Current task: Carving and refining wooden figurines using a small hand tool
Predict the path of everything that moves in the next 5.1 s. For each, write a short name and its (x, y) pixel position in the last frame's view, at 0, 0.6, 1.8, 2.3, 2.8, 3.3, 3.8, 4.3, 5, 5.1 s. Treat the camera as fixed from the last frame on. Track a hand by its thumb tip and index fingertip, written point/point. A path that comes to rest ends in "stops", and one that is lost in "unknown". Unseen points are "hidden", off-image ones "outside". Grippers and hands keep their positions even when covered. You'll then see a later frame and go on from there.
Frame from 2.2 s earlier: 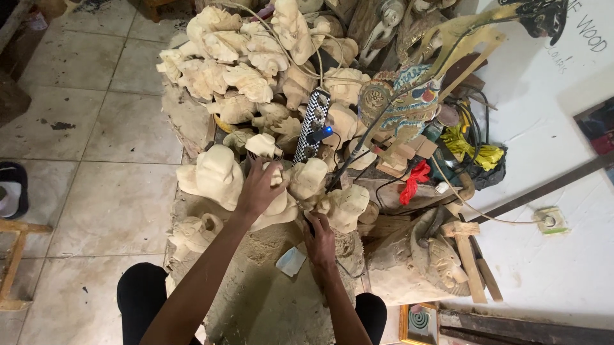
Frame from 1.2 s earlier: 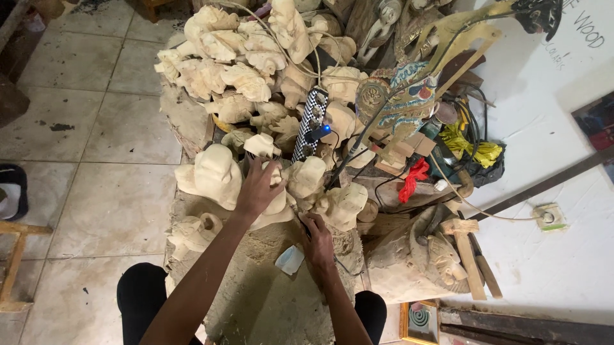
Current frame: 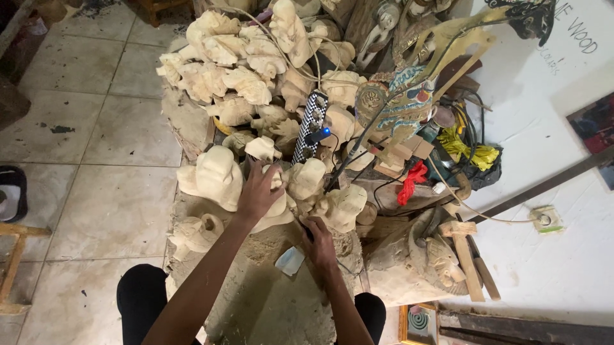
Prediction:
black rotary carving tool: (309, 233) (312, 230) (311, 228) (310, 231) (312, 229) (319, 231) stops

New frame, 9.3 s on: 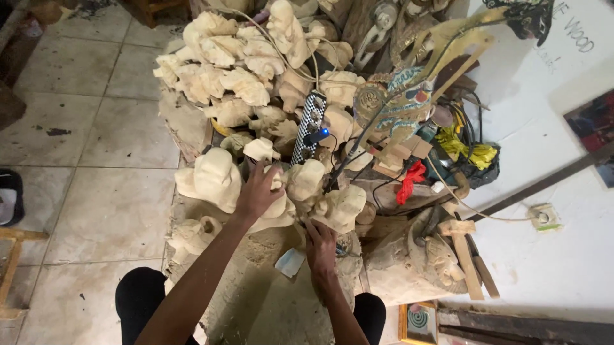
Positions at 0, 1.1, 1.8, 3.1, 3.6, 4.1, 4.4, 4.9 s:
black rotary carving tool: (319, 236) (317, 235) (317, 232) (314, 236) (310, 241) (311, 241) (310, 244) (306, 246)
right hand: (305, 229)/(306, 219) (309, 231)/(308, 222) (310, 227)/(308, 222) (305, 232)/(302, 227) (300, 234)/(298, 229) (299, 235)/(298, 230) (296, 236)/(295, 232) (293, 237)/(292, 235)

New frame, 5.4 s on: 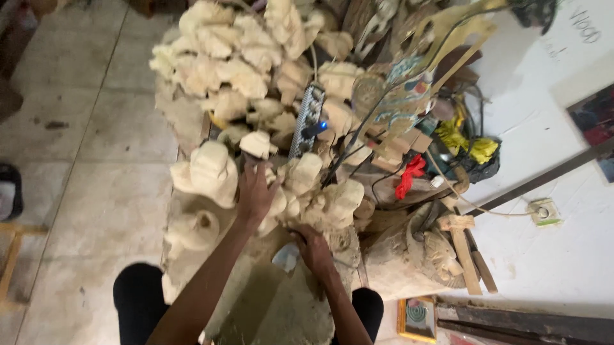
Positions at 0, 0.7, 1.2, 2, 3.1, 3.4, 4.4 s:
black rotary carving tool: (302, 239) (305, 238) (310, 230) (313, 227) (305, 237) stops
right hand: (290, 232)/(289, 229) (293, 232)/(293, 228) (300, 225)/(299, 220) (304, 219)/(304, 214) (293, 231)/(292, 227) (290, 232)/(291, 228) (287, 234)/(287, 230)

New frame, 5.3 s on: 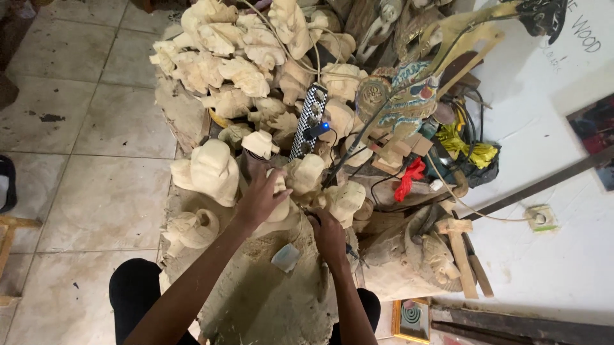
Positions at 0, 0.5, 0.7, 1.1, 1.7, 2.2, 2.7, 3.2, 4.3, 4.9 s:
black rotary carving tool: (318, 221) (315, 214) (312, 210) (308, 210) (317, 211) (313, 217) (309, 215) (308, 217) (304, 219) (305, 224)
left hand: (291, 190)/(283, 173) (291, 201)/(292, 169) (297, 202)/(295, 174) (294, 203)/(287, 172) (293, 207)/(291, 175) (292, 210)/(289, 182) (291, 215)/(286, 183) (290, 217)/(285, 186) (292, 214)/(287, 183) (295, 216)/(287, 183)
right hand: (308, 216)/(308, 211) (308, 209)/(309, 203) (305, 204)/(304, 200) (301, 204)/(301, 201) (308, 207)/(310, 202) (303, 208)/(302, 208) (301, 207)/(297, 205) (302, 208)/(296, 206) (302, 210)/(296, 209) (302, 215)/(296, 214)

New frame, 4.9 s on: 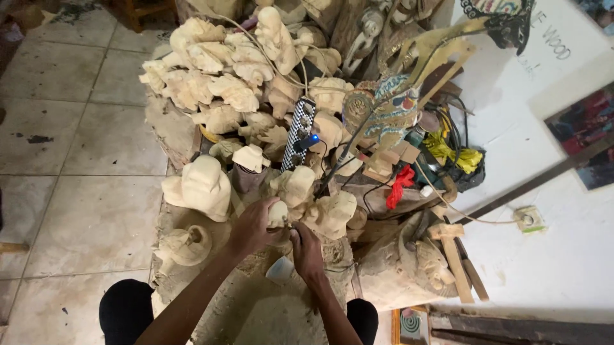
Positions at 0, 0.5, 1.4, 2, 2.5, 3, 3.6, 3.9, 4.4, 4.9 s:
pale wooden figurine: (277, 218) (276, 218) (276, 218) (277, 218) (276, 218) (276, 218) (269, 216) (267, 210) stops
black rotary carving tool: (297, 236) (297, 234) (301, 231) (301, 228) (301, 231) (304, 233) (309, 225) (310, 225) (303, 225) (303, 228)
left hand: (288, 228)/(278, 195) (284, 227)/(279, 196) (280, 229)/(277, 197) (280, 229)/(277, 198) (282, 228)/(277, 197) (282, 229)/(278, 198) (272, 225)/(274, 193) (269, 217)/(268, 187) stops
right hand: (295, 227)/(289, 226) (294, 225)/(290, 222) (294, 221)/(289, 229) (295, 219)/(289, 224) (294, 224)/(287, 224) (295, 232)/(294, 223) (309, 238)/(307, 215) (301, 232)/(306, 213) (301, 236)/(302, 212) (306, 245)/(301, 209)

